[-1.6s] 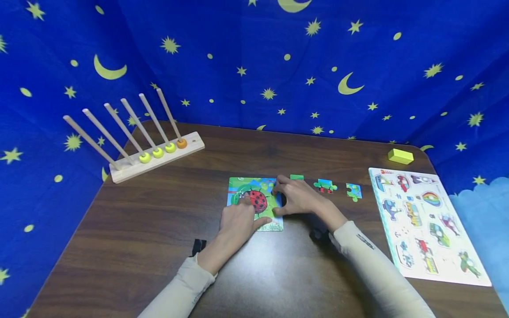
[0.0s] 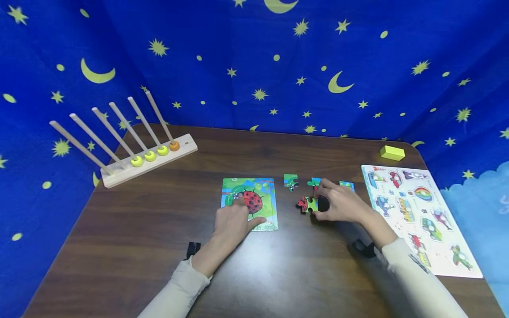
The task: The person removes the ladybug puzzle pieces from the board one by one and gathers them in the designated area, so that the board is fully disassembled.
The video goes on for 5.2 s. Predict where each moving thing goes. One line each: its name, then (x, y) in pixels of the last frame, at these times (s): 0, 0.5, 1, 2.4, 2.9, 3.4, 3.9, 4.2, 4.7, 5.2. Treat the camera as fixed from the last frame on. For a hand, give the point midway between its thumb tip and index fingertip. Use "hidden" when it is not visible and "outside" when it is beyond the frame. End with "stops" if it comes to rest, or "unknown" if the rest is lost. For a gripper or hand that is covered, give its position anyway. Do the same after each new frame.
red and light green puzzle piece: (309, 204) (343, 208) (348, 209) stops
left hand: (251, 225) (251, 211) (252, 209) (237, 206) stops
right hand: (313, 207) (347, 212) (351, 212) (251, 204) (245, 204) (245, 204) (245, 202) (244, 205) (244, 205) (251, 204)

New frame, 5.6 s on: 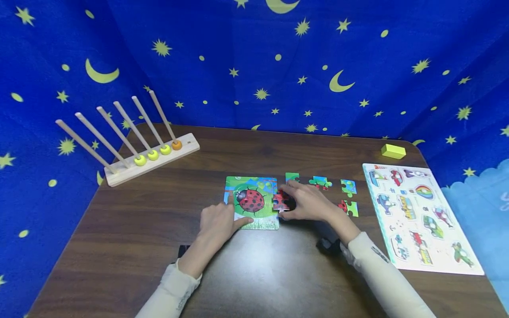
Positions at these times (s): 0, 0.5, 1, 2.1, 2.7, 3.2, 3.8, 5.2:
red black-spotted puzzle piece: (281, 201) (308, 202) (319, 202) hidden (319, 202) stops
left hand: (239, 206) (239, 206) (239, 206) (229, 202) stops
right hand: (277, 203) (306, 202) (314, 201) (287, 211) (250, 204) (236, 207) stops

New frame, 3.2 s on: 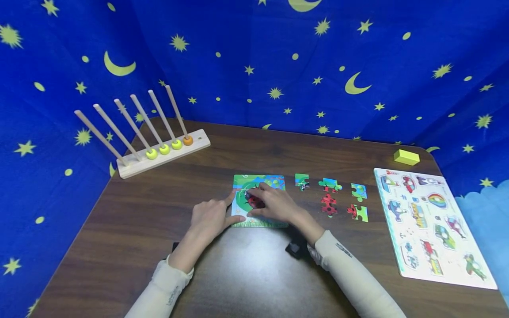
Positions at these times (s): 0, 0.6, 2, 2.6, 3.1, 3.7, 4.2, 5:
green ladybug-face puzzle piece: (243, 199) (244, 198) (246, 198) (257, 199) (285, 200) (302, 202) stops
right hand: (245, 205) (244, 204) (246, 202) (257, 201) (287, 201) (301, 203) (303, 203) (280, 212)

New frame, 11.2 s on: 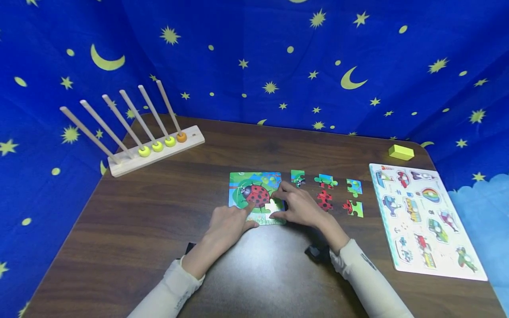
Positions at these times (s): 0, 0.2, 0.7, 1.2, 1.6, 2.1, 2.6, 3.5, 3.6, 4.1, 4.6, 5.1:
light green and white corner puzzle piece: (272, 209) (274, 211) (273, 210) (273, 210) (277, 210) (312, 216) (347, 226) (359, 230) stops
left hand: (256, 213) (256, 213) (256, 213) (256, 213) (256, 213) (255, 213) (256, 213) (256, 213) (256, 213) (252, 211) (240, 214) (242, 213)
right hand: (268, 209) (269, 210) (266, 210) (265, 211) (272, 211) (306, 215) (340, 225) (353, 228) (352, 227) (331, 224) (293, 222) (263, 214)

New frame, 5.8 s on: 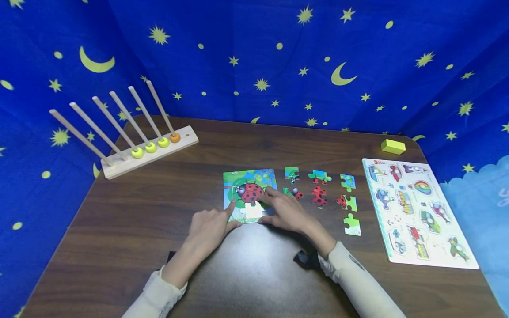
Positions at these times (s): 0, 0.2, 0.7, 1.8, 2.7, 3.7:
white and green grass puzzle piece: (253, 212) (252, 214) (253, 211) (255, 208) (318, 219) hidden
right hand: (256, 211) (256, 211) (255, 211) (258, 210) (319, 222) (280, 216)

